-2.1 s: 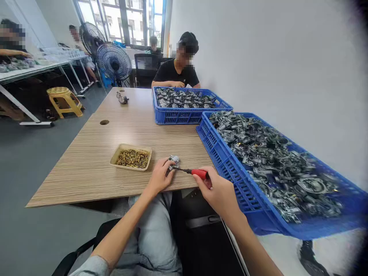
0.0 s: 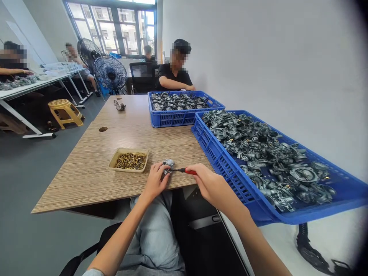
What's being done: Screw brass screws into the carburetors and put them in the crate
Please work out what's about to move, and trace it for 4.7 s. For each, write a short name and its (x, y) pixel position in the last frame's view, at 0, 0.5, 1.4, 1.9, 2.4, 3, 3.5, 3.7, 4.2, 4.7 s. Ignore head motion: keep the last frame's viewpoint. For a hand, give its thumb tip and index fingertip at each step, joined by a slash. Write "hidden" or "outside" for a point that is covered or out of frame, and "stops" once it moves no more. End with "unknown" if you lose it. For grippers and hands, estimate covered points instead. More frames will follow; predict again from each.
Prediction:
right hand: (198, 177)/(186, 171) (191, 176)/(187, 170) (189, 176)/(187, 170) (190, 175)/(188, 169) (189, 175)/(188, 169) (185, 177)/(191, 180) (189, 179)/(184, 178) stops

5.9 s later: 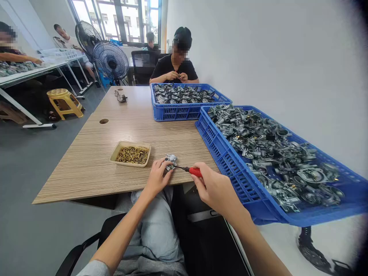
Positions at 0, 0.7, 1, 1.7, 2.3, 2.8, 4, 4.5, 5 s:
right hand: (194, 174)/(193, 172) (194, 176)/(192, 173) (192, 175)/(193, 174) (190, 174)/(199, 176) (188, 176)/(194, 175) (188, 176)/(197, 178) (191, 179)/(192, 173) (190, 176)/(195, 174) (188, 173)/(197, 173)

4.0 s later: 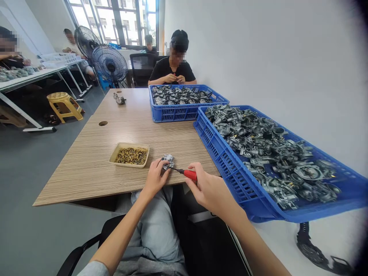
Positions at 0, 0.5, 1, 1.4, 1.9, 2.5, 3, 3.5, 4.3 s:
red-handled screwdriver: (185, 172) (185, 171) (185, 170) (183, 172) (188, 168) (190, 162) (180, 167) (177, 174) (177, 164)
gray metal carburetor: (168, 161) (168, 161) (169, 161) (168, 161) (167, 161) (166, 162) (161, 162) (163, 169) (168, 155)
left hand: (168, 170)/(170, 163) (168, 170)/(170, 163) (168, 170)/(170, 163) (168, 170)/(170, 163) (168, 169)/(169, 163) (162, 167)/(165, 156) (158, 169)/(163, 155) (161, 174)/(167, 158) (158, 169)/(163, 159)
right hand: (189, 178)/(190, 172) (187, 175)/(192, 173) (185, 172)/(194, 172) (185, 176)/(187, 174) (190, 170)/(192, 168) (193, 160)/(195, 161) (182, 170)/(182, 170) (175, 175)/(177, 178) (177, 164)/(176, 169)

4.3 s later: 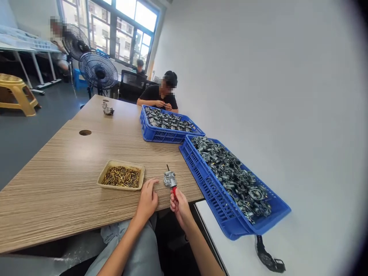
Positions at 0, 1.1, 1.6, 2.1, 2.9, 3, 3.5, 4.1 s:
red-handled screwdriver: (174, 188) hidden hidden outside (278, 206) (273, 202) (263, 195) (266, 195)
gray metal carburetor: (170, 179) hidden hidden outside hidden hidden hidden hidden

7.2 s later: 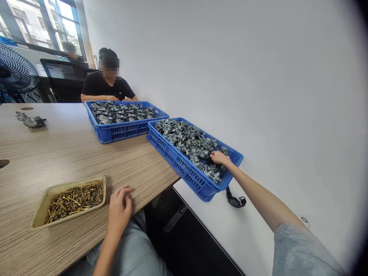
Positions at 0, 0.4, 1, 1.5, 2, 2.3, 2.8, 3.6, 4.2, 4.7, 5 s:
red-handled screwdriver: hidden (209, 155) (160, 160) (132, 188) (140, 181) (148, 178) (154, 181) stops
gray metal carburetor: hidden (202, 150) (148, 154) (119, 188) (127, 183) (127, 180) stops
left hand: (129, 196)/(133, 191) (128, 196)/(133, 191) (135, 204)/(138, 200) (140, 206)/(140, 207) (140, 206)/(140, 206) (140, 205)/(141, 206) (96, 195)/(98, 194) (76, 203)/(79, 202) (87, 195)/(81, 198) (119, 182)/(121, 182) (126, 182)/(128, 180)
right hand: (210, 158)/(212, 155) (206, 154)/(208, 156) (159, 162)/(160, 163) (130, 190)/(132, 192) (139, 184)/(139, 185) (147, 182)/(146, 180) (154, 183)/(154, 181) stops

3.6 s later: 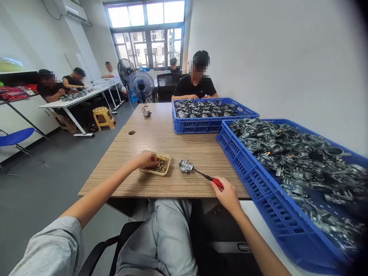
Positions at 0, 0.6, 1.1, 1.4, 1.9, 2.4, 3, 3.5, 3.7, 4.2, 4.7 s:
red-handled screwdriver: (211, 179) (211, 179) (212, 179) (212, 178) (212, 178) (212, 177) (212, 177) (229, 170) (228, 173) (219, 178) (217, 177)
gray metal carburetor: (186, 166) (186, 166) (186, 166) (187, 167) (187, 167) (188, 166) (188, 166) (188, 167) (189, 170) stops
left hand: (153, 164)/(155, 164) (159, 161)/(156, 161) (179, 163)/(180, 163) (184, 166)/(186, 166) (186, 165)/(186, 166) (186, 166)/(186, 166) (186, 165)/(188, 166) (189, 170)/(190, 169) (191, 173)/(190, 170) (192, 175)/(193, 174) (192, 175)/(193, 174)
right hand: (211, 181)/(211, 180) (211, 181)/(211, 180) (212, 181)/(211, 179) (213, 181)/(211, 180) (213, 181)/(211, 180) (213, 181)/(211, 179) (214, 180)/(213, 179) (235, 175)/(230, 171) (236, 177)/(230, 173) (227, 183)/(220, 180) (227, 183)/(216, 178)

